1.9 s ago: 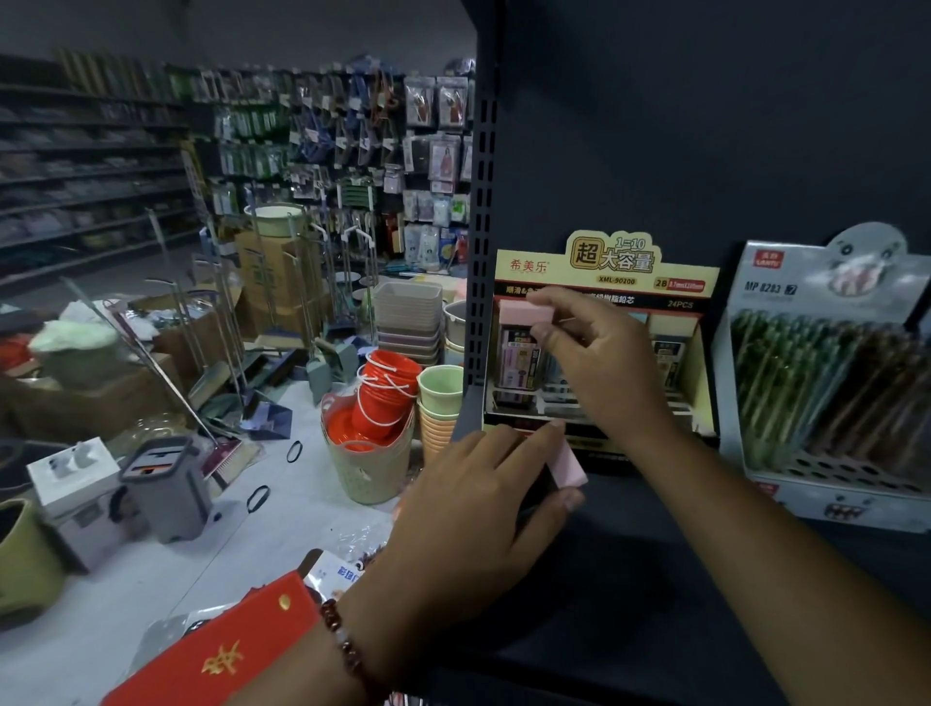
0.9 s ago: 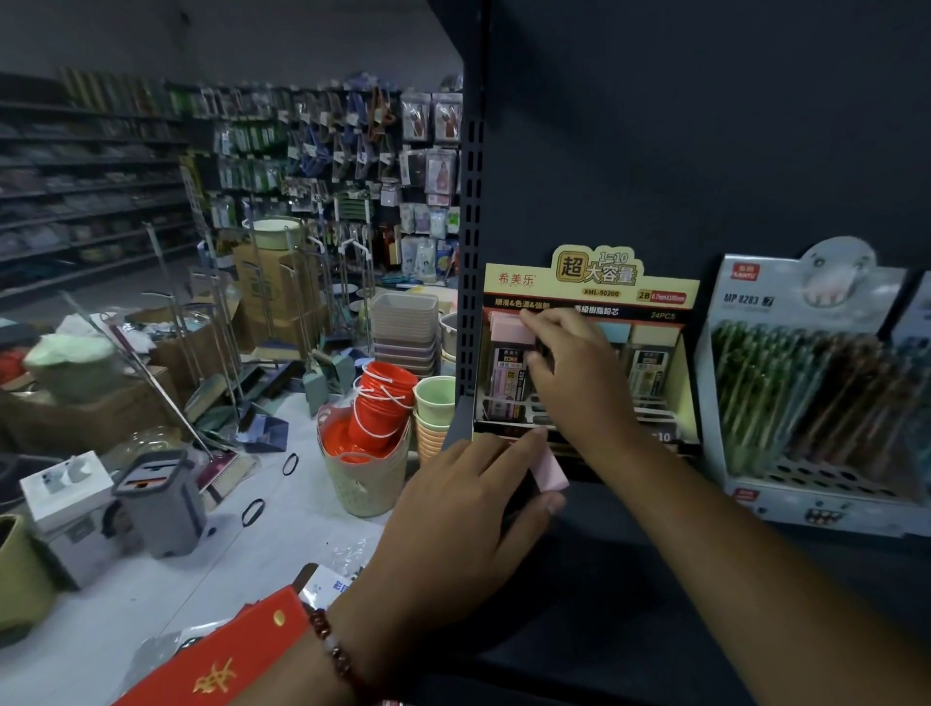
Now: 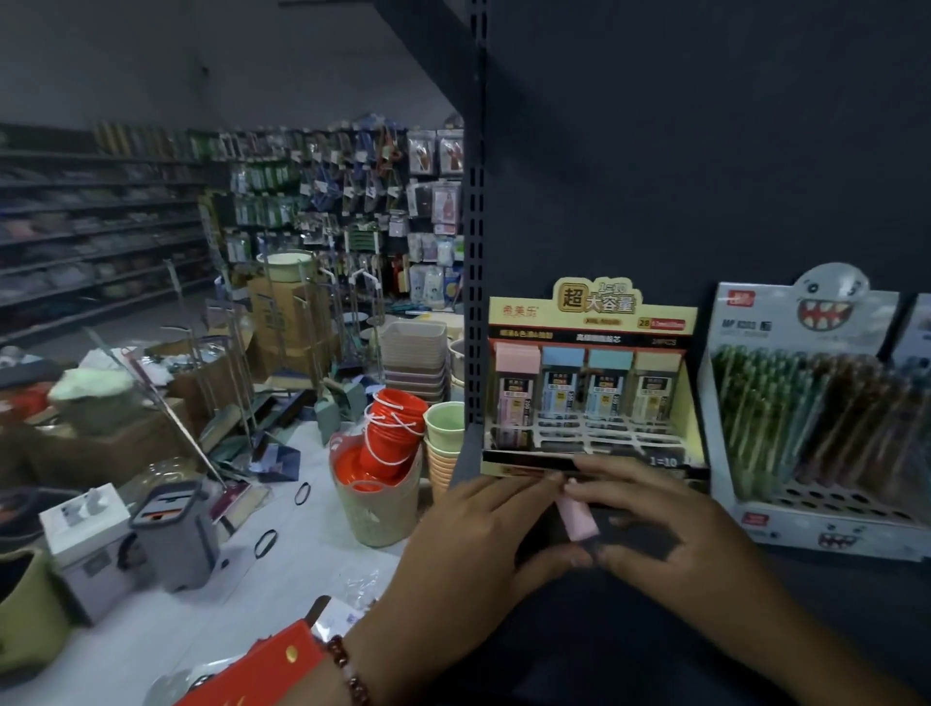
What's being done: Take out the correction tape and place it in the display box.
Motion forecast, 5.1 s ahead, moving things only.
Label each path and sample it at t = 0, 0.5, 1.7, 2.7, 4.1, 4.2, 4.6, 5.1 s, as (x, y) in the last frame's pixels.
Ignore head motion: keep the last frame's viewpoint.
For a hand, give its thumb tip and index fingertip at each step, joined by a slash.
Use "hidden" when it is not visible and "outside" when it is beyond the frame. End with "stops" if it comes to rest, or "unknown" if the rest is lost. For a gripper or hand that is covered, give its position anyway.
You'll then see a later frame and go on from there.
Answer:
pink-capped lead refill case: (572, 518) (589, 494) (514, 402) (528, 409) stops
left hand: (590, 548)/(567, 481) (563, 525)/(559, 491) (545, 559)/(538, 478) outside unknown
right hand: (585, 545)/(561, 482) (610, 496)/(595, 467) (511, 371)/(504, 341) outside unknown

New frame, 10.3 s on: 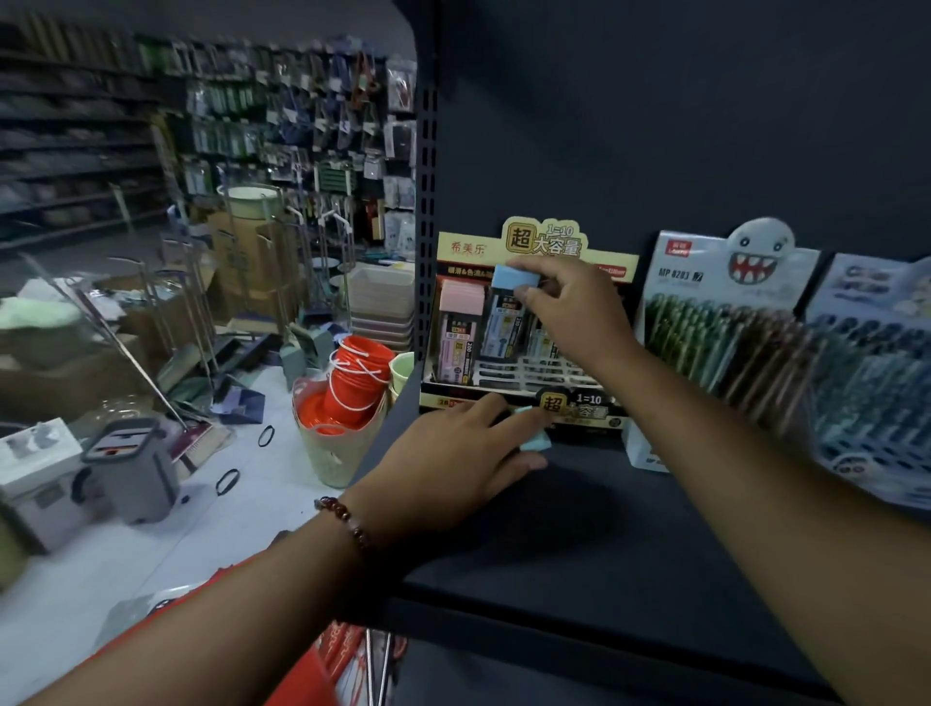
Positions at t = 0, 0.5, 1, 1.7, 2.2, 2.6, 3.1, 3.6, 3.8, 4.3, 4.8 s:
teal-capped lead refill case: (529, 437) (528, 434) (536, 417) (579, 398) (621, 278) (567, 310) (557, 322) (554, 337) stops
teal-capped lead refill case: hidden hidden hidden (553, 382) (569, 408) (571, 423) (566, 423) (562, 418) (562, 417) (557, 412) (565, 414)
left hand: (544, 451)/(547, 407) (545, 447)/(552, 394) (551, 433)/(563, 377) (557, 387)/(557, 353) (582, 431)/(573, 373) (587, 447)/(578, 388) (581, 443)/(572, 385) (582, 438)/(570, 379) (579, 437)/(567, 380) (578, 432)/(565, 379) (586, 439)/(575, 382)
right hand: (520, 286)/(508, 256) (517, 303)/(513, 285) (565, 374)/(542, 322) (607, 367)/(610, 340) (640, 242)/(640, 216) (575, 282)/(570, 260) (565, 291)/(560, 271) (568, 309)/(566, 295) (573, 317)/(563, 280) (586, 348)/(579, 283) (632, 436)/(619, 395)

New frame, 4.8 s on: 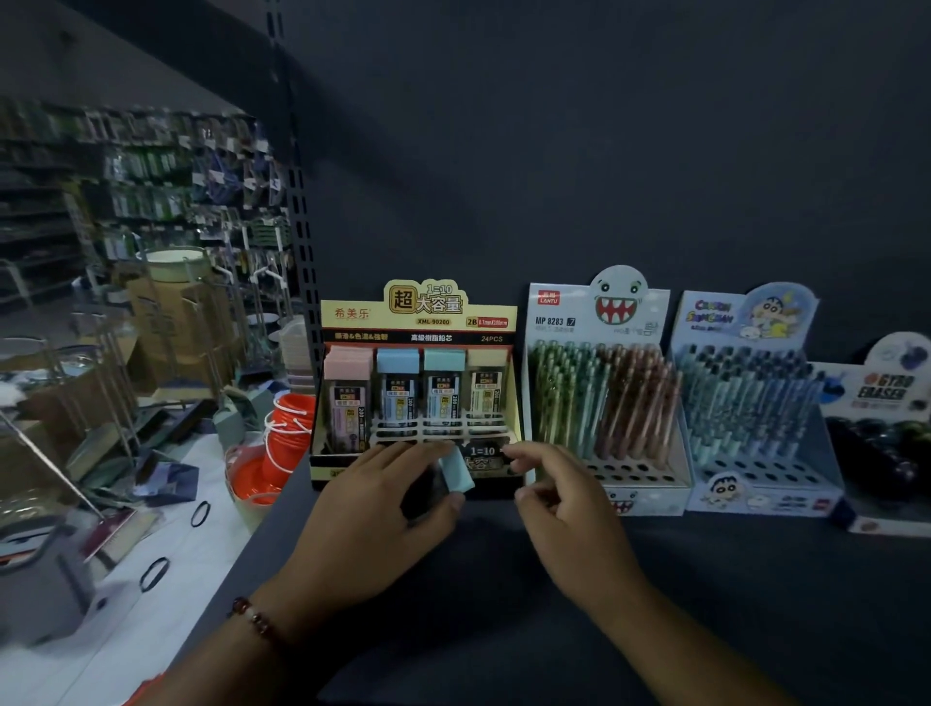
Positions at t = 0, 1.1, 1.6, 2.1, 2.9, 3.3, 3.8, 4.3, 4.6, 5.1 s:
teal-capped lead refill case: (444, 476) (509, 444) (467, 350) (434, 380) (439, 383) (441, 391) (438, 398) (438, 398) hidden hidden
left hand: (461, 500)/(455, 440) (447, 477)/(452, 444) (452, 506)/(465, 447) (450, 500)/(461, 448) (449, 497)/(463, 446) (449, 500)/(463, 450) (451, 505)/(468, 462) outside unknown
right hand: (516, 488)/(497, 449) (547, 411)/(537, 394) (483, 315)/(474, 298) (437, 342)/(431, 325) (446, 343)/(437, 324) (454, 367)/(449, 362) (461, 434)/(447, 368) outside unknown

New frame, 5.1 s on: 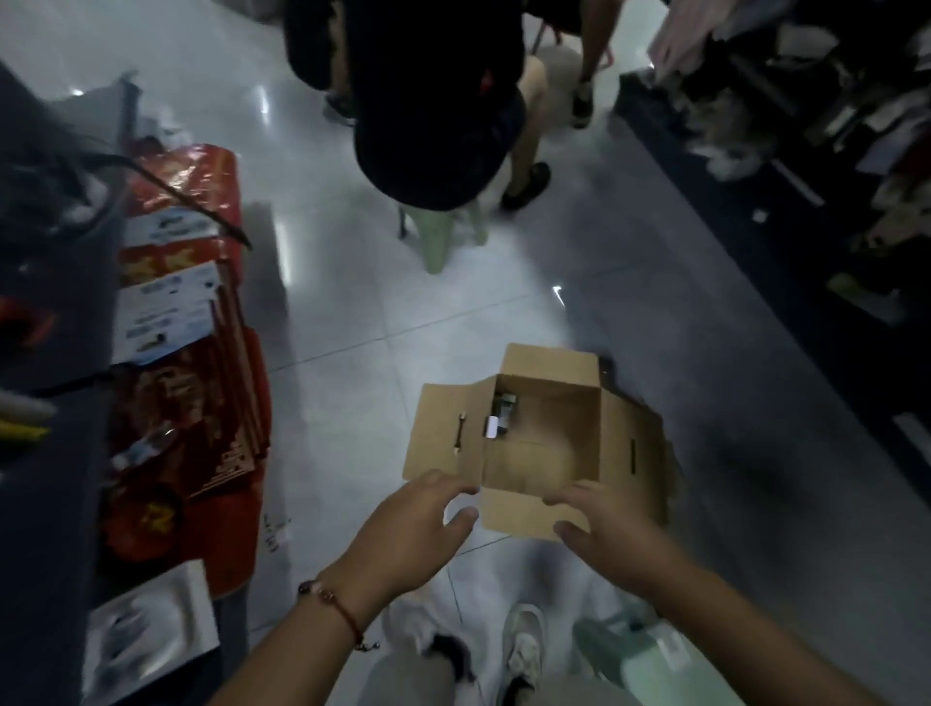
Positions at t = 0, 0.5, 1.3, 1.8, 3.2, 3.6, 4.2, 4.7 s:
teal-capped lead refill case: (505, 412) (505, 412) (504, 405) (514, 382) (360, 336) outside hidden hidden
yellow-capped lead refill case: hidden hidden hidden (502, 380) (280, 387) outside hidden hidden
left hand: (478, 505)/(484, 480) (493, 405)/(496, 399) (495, 425)/(482, 407) (504, 363)/(515, 380) (323, 376)/(292, 347) outside unknown
right hand: (552, 526)/(538, 501) (525, 427)/(527, 423) (491, 409)/(500, 418) (515, 386)/(507, 390) (336, 315)/(316, 283) outside unknown

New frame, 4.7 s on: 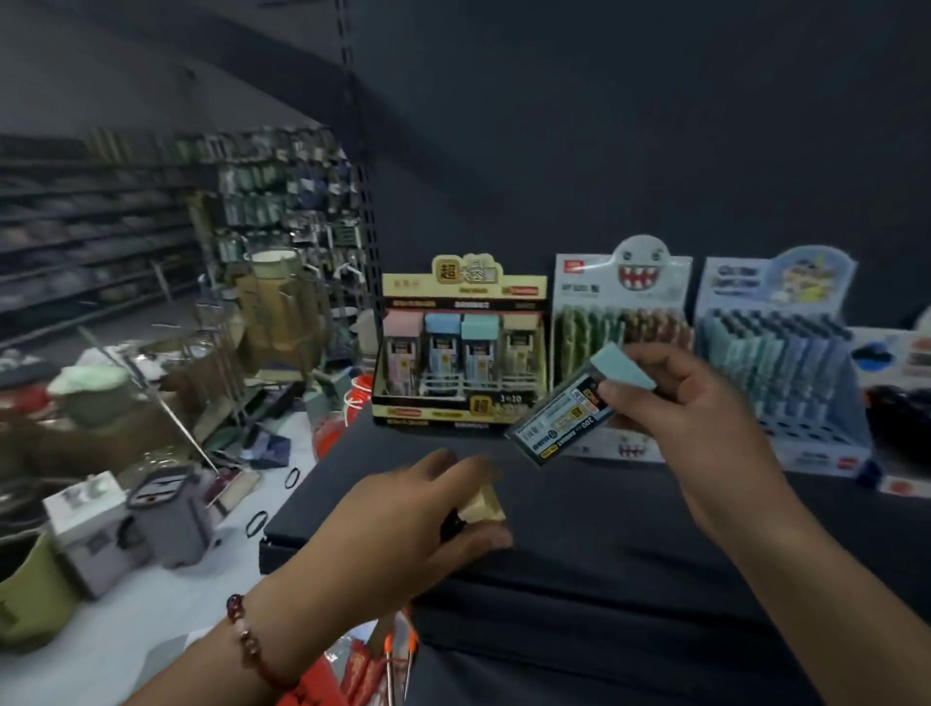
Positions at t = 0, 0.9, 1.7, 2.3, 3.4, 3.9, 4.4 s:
teal-capped lead refill case: (579, 406) (478, 301) (474, 326) (465, 341) (464, 341) (467, 350) (458, 346)
yellow-capped lead refill case: (479, 508) (454, 423) (439, 403) stops
left hand: (512, 539)/(505, 468) (473, 430)/(480, 389) (458, 409)/(470, 371) (454, 409)/(468, 373) stops
right hand: (600, 380)/(604, 355) (499, 293)/(494, 263) (499, 315)/(482, 284) (491, 329)/(472, 300) (486, 328)/(477, 301) (490, 342)/(479, 312) (488, 334)/(483, 281)

